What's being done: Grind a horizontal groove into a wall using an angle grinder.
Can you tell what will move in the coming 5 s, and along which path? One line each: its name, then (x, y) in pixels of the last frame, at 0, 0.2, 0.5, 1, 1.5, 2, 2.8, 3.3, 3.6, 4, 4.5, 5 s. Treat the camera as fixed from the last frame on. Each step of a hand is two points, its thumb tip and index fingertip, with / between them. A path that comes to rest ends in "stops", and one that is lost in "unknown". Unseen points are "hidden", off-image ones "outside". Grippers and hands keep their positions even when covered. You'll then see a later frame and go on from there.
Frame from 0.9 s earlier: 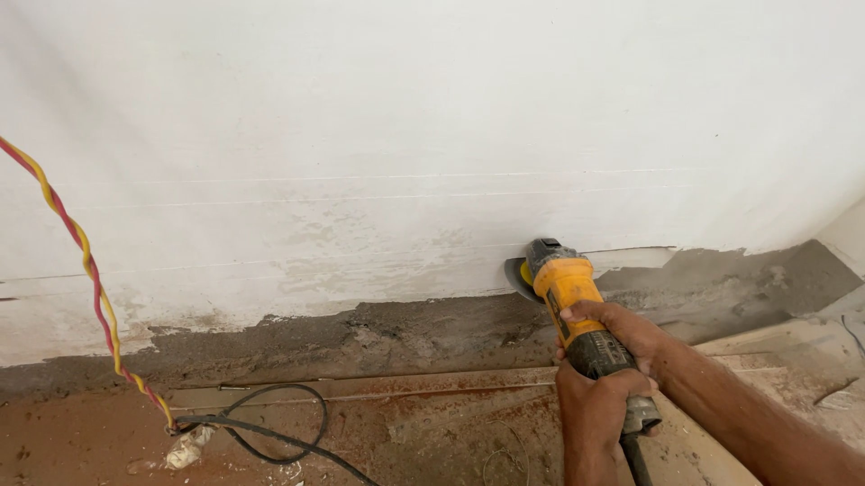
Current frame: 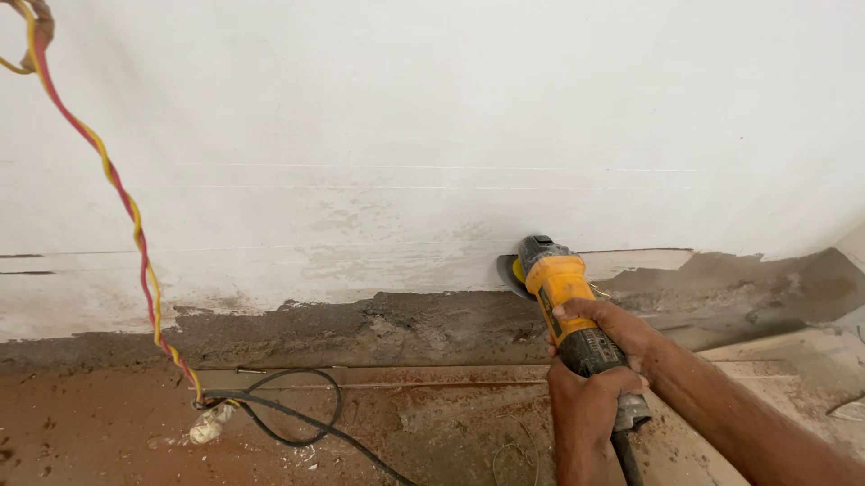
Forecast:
yellow and black angle grinder: (573, 319) (565, 316) (558, 315) (549, 315) (535, 313) (520, 315) (500, 316) (488, 312) (478, 313) (473, 313) (463, 318) (443, 318)
left hand: (633, 377)/(602, 346) (630, 374)/(597, 345) (623, 375)/(591, 340) (611, 373)/(577, 339) (595, 376)/(566, 346) (579, 377)/(550, 346) (558, 382)/(521, 342) (548, 381)/(506, 344) (537, 381)/(492, 347) (528, 382)/(495, 343) (522, 390)/(491, 349) (494, 385)/(476, 348)
right hand: (557, 314)/(551, 317) (552, 310)/(547, 314) (545, 311)/(541, 315) (538, 310)/(532, 323) (525, 309)/(521, 313) (510, 309)/(507, 317) (496, 312)/(492, 335) (480, 305)/(480, 324) (473, 307)/(474, 327) (468, 308)/(469, 328) (461, 315)/(462, 336) (439, 314)/(439, 338)

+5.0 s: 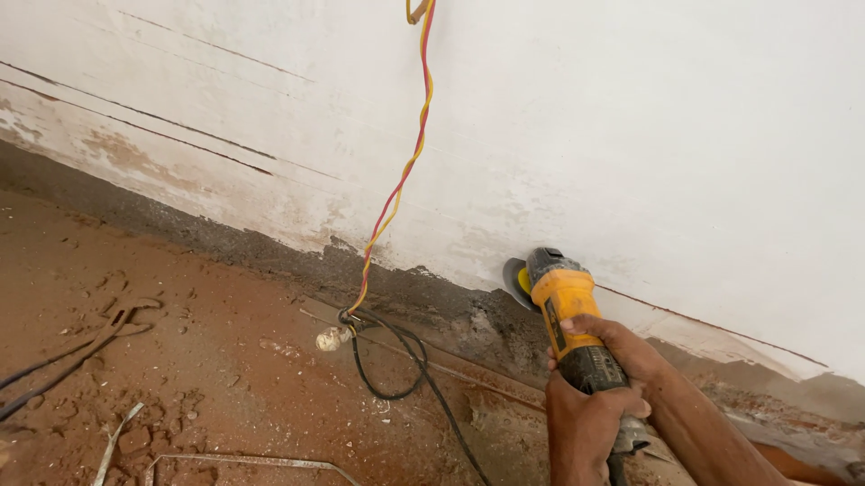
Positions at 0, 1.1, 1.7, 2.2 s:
yellow and black angle grinder: (576, 332) (546, 322) (527, 317) (517, 311)
left hand: (635, 401)/(608, 368) (601, 388)/(582, 365) (583, 382)/(558, 358) (571, 375)/(549, 344)
right hand: (567, 329)/(551, 351) (538, 314)/(529, 324) (520, 310)/(511, 321) (509, 303)/(502, 313)

